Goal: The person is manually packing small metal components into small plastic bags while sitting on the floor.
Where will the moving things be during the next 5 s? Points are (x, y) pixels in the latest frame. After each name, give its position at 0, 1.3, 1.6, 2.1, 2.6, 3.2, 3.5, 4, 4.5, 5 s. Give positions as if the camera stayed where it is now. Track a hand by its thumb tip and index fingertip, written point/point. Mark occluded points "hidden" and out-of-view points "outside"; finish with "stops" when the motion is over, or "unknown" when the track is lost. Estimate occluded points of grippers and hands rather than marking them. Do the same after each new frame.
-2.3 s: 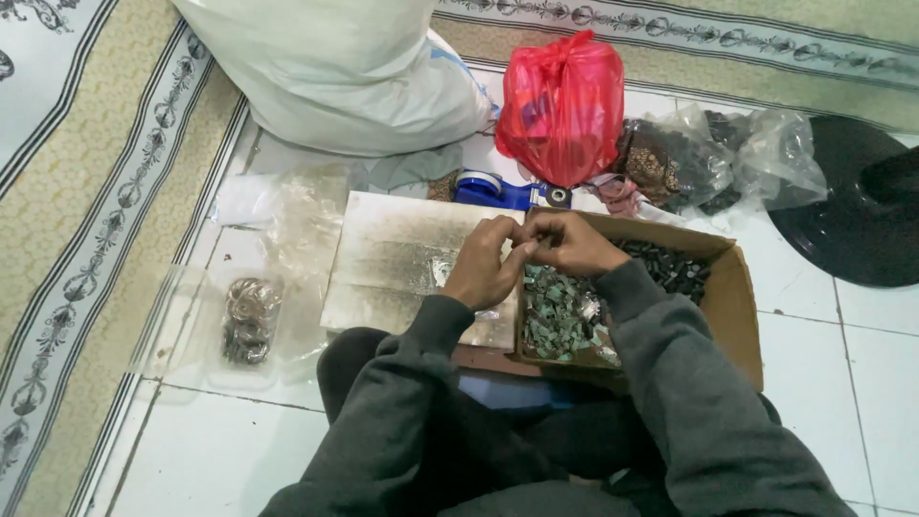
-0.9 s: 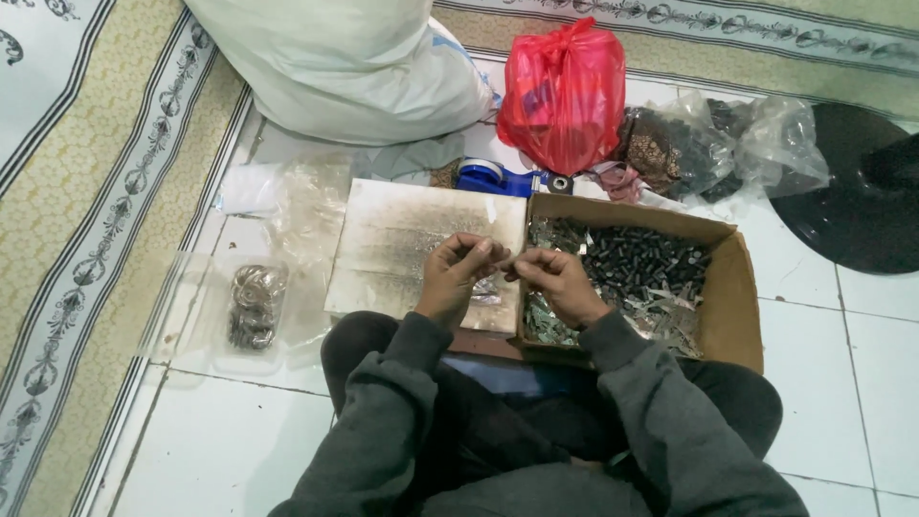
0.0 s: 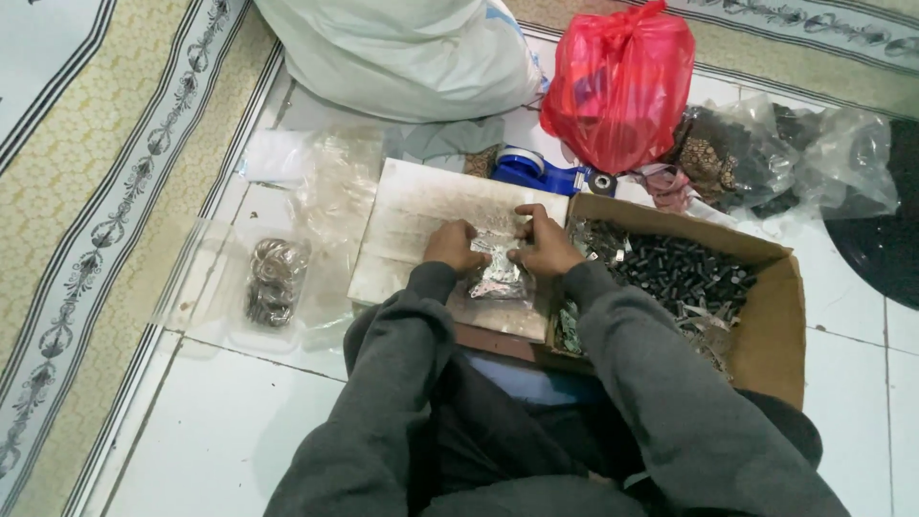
small clear plastic bag of metal parts: (498, 269) (510, 277) (507, 273) (499, 273) (497, 269) (497, 269) (496, 266) (494, 265) (490, 262) (482, 258)
left hand: (486, 261)/(471, 239) (489, 300)/(496, 285) (498, 286)/(475, 259) (484, 266)/(480, 269) (480, 261)/(469, 262) (490, 277)/(468, 261) (487, 280)/(464, 266) (482, 269)/(465, 265) (477, 260)/(467, 264) (494, 266)/(493, 260)
right hand: (511, 255)/(519, 212) (526, 302)/(519, 255) (531, 272)/(541, 230) (526, 260)/(543, 216) (528, 253)/(547, 217) (533, 264)/(542, 224) (533, 263)/(543, 227) (530, 261)/(548, 225) (539, 254)/(556, 224) (531, 244)/(546, 220)

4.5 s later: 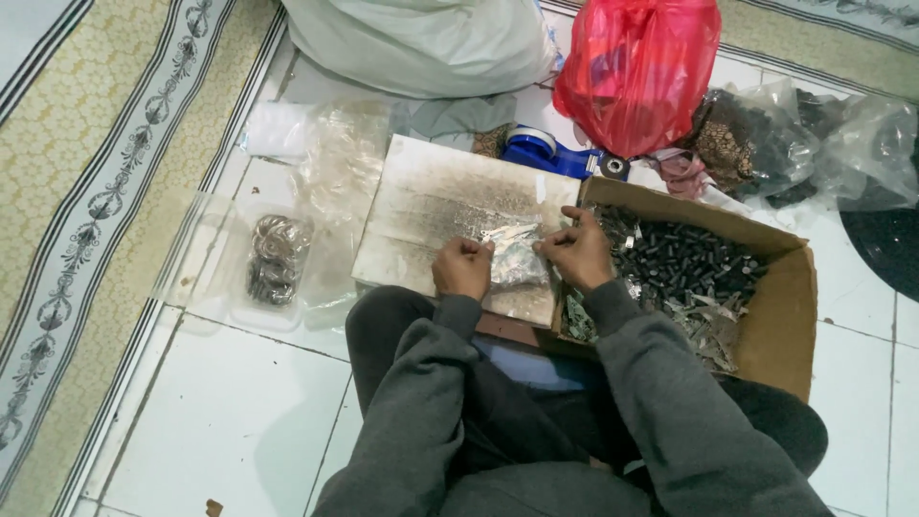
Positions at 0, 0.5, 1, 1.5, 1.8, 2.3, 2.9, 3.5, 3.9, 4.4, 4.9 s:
small clear plastic bag of metal parts: (514, 253) (517, 253) (514, 251) (518, 254) (519, 254) (521, 252) (524, 252) (524, 250) (524, 251) (512, 249) (524, 234)
left hand: (485, 246)/(474, 250) (503, 254)/(502, 247) (518, 268)/(496, 223) (519, 269)/(502, 228) (519, 273)/(508, 233) (519, 276)/(509, 245) (522, 279)/(511, 246) (521, 279)/(509, 248) (523, 279)/(509, 245) (500, 252)/(472, 223) (512, 258)/(503, 232)
right hand: (548, 241)/(567, 211) (541, 231)/(557, 207) (520, 250)/(528, 242) (522, 236)/(530, 224) (521, 231)/(529, 223) (520, 224)/(529, 223) (521, 218)/(529, 216) (530, 198)/(529, 194) (526, 225)/(523, 220) (521, 248)/(522, 215) (537, 251)/(527, 227)

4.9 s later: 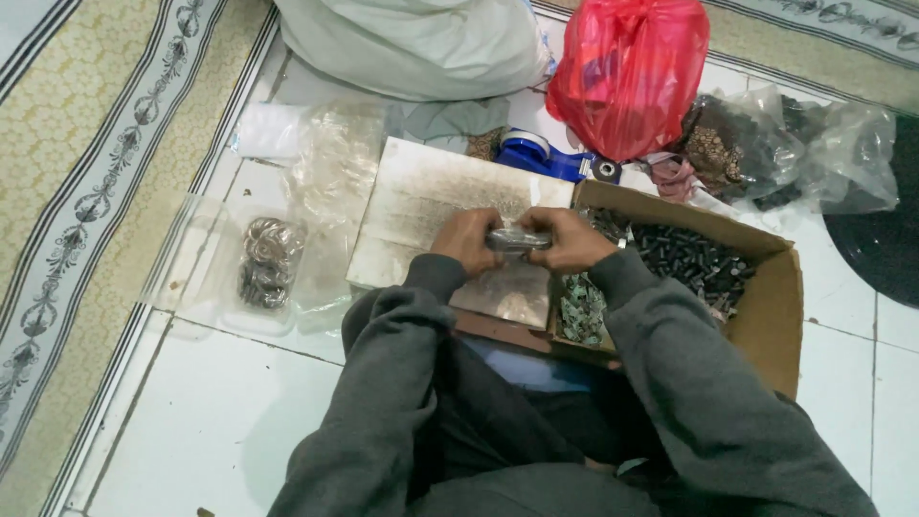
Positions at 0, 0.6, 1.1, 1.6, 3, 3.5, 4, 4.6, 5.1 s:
small clear plastic bag of metal parts: (517, 240) (514, 258) (516, 265) (511, 235) (379, 208) (307, 225) (281, 243) (266, 245) (285, 245)
left hand: (505, 263)/(496, 237) (504, 275)/(472, 240) (513, 296)/(485, 252) (517, 253)/(485, 222) (376, 269)/(358, 258) (298, 252)/(290, 253) (279, 269)/(265, 272) (288, 269)/(260, 255) (296, 270)/(270, 258)
right hand: (530, 257)/(520, 233) (550, 253)/(540, 235) (523, 283)/(525, 253) (525, 237)/(526, 226) (393, 204)/(396, 195) (315, 219)/(319, 204) (311, 234)/(299, 214) (298, 248)/(278, 232) (309, 245)/(287, 212)

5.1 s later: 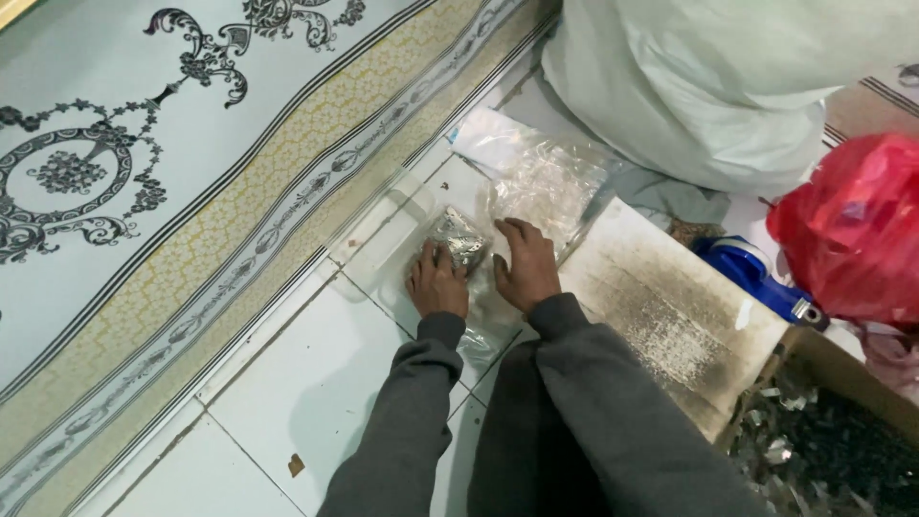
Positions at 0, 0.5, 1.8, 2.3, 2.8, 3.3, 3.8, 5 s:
small clear plastic bag of metal parts: (459, 240) (461, 264) stops
handful of flat gray metal pieces: hidden hidden outside outside outside outside outside (682, 340)
left hand: (462, 269)/(444, 247) (525, 295)/(515, 280) outside/(805, 513) outside outside outside outside/(828, 515) (638, 350)/(667, 286)
right hand: (500, 258)/(498, 221) (686, 422)/(699, 398) outside outside outside outside outside (641, 373)/(712, 316)

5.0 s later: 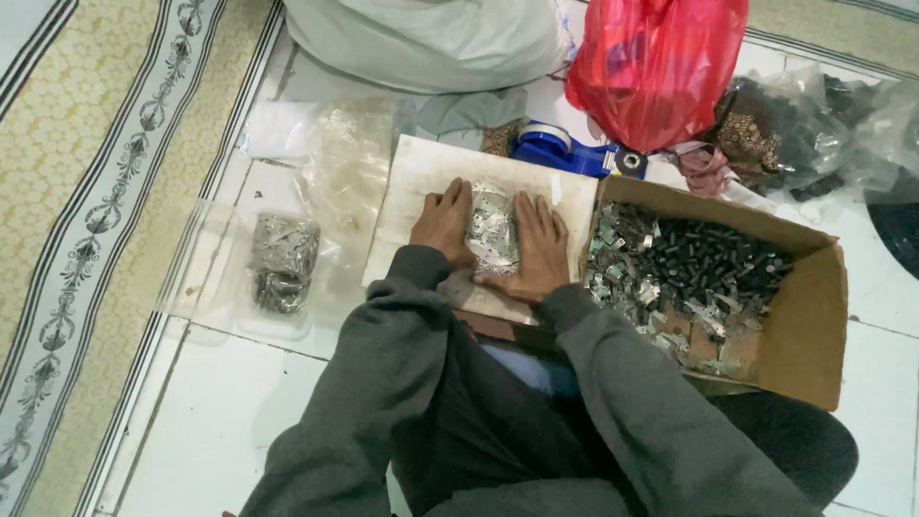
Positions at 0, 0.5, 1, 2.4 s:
left hand: (466, 256)/(466, 185) (474, 239)/(468, 201) (623, 325)/(630, 308) (668, 374)/(659, 381)
right hand: (471, 275)/(513, 195) (482, 254)/(485, 213) (704, 324)/(705, 314) (727, 416)/(725, 395)

